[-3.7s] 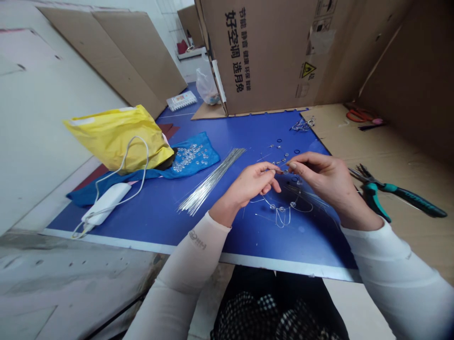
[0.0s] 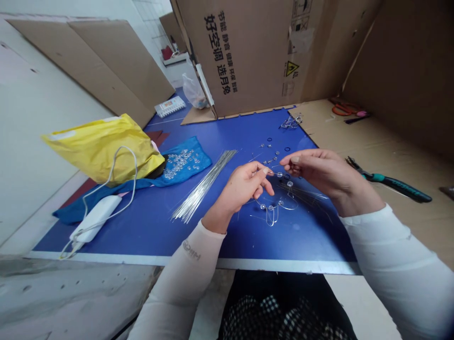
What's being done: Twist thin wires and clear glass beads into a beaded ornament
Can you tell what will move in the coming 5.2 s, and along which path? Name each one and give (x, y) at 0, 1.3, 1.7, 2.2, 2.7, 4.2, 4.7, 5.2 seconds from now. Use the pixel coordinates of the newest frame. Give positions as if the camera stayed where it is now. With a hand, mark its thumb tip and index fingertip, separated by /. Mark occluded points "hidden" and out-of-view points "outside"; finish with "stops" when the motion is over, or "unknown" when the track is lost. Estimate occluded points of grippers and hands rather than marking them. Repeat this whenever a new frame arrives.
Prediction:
right hand: (290, 161)/(285, 162) (281, 165)/(272, 159) (280, 168)/(276, 165) (280, 166)/(277, 169) (280, 163)/(281, 162) (278, 167)/(280, 169) stops

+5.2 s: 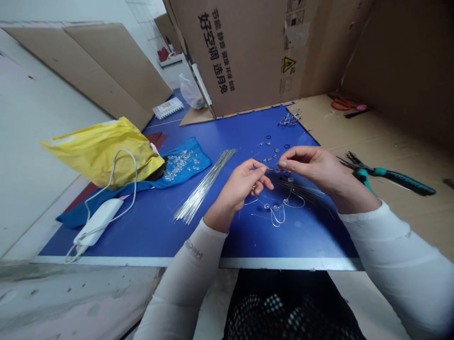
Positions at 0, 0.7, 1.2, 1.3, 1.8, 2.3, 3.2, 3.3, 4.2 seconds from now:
left hand: (267, 166)/(265, 170) (267, 167)/(265, 170) (265, 165)/(268, 171) (265, 165)/(268, 170) (266, 166)/(269, 171) (270, 165)/(268, 170) (275, 170)/(270, 173) (274, 169)/(268, 171) (275, 175)/(277, 175)
right hand: (277, 164)/(280, 166) (278, 165)/(280, 168) (279, 163)/(281, 167) (278, 163)/(280, 166) (278, 162)/(274, 165) (281, 159)/(280, 162) (280, 161)/(278, 168) (281, 160)/(282, 172) (283, 155)/(287, 173)

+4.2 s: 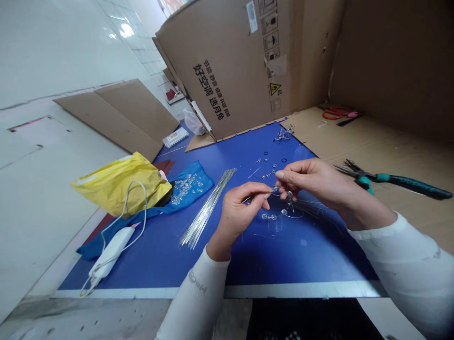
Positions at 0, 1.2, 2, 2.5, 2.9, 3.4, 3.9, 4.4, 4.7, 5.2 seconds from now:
left hand: (269, 193)/(271, 193) (267, 194)/(274, 194) (266, 185)/(263, 187) (266, 182)/(269, 185) (268, 183)/(270, 189) (269, 184)/(270, 190) (268, 184)/(270, 191) (266, 182)/(266, 186) stops
right hand: (271, 175)/(280, 190) (273, 176)/(279, 191) (272, 178)/(270, 176) (271, 176)/(276, 177) (268, 180)/(278, 181) (268, 180)/(278, 182) (275, 179)/(277, 181) (275, 178)/(278, 177) (275, 178)/(278, 177) (272, 180)/(276, 181)

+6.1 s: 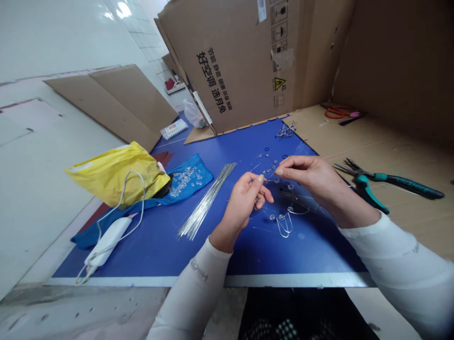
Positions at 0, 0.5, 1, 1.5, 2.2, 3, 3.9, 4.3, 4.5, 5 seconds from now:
wire ornament with clear beads: (283, 204) (282, 203) (282, 204) (278, 203) (276, 202) (279, 204) (280, 206) (276, 201) (274, 197) (274, 188)
left hand: (264, 174)/(263, 182) (273, 180)/(269, 179) (270, 180)/(266, 179) (271, 184)/(270, 183) (270, 187)/(273, 188) (271, 183)/(268, 182) (270, 181)/(267, 180) (271, 182)/(269, 181) (269, 182)/(268, 180) (265, 184)/(273, 185)
right hand: (273, 171)/(279, 174) (272, 173)/(277, 177) (272, 171)/(277, 180) (272, 170)/(282, 183) (271, 171)/(284, 184) (270, 170)/(283, 183) (270, 170)/(283, 184) (275, 168)/(282, 176) (275, 170)/(284, 178) (280, 183)/(286, 187)

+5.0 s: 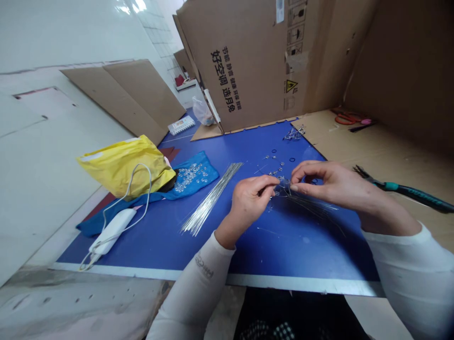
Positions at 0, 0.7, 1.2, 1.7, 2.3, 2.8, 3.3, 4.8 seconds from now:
wire ornament with clear beads: (283, 190) (284, 193) (284, 202) (289, 210) (289, 209) (289, 210) (290, 208) (289, 205)
left hand: (273, 186)/(282, 187) (273, 187)/(282, 190) (280, 189)/(281, 189) (281, 187)/(275, 185) (274, 177)/(273, 183) (276, 177)/(271, 184) (279, 184)/(274, 183) (280, 186)/(281, 177)
right hand: (289, 186)/(295, 190) (290, 174)/(297, 183) (291, 167)/(298, 183) (281, 181)/(279, 184) (282, 175)/(283, 181) (282, 173)/(283, 178) (283, 171)/(287, 179) (285, 169)/(288, 175)

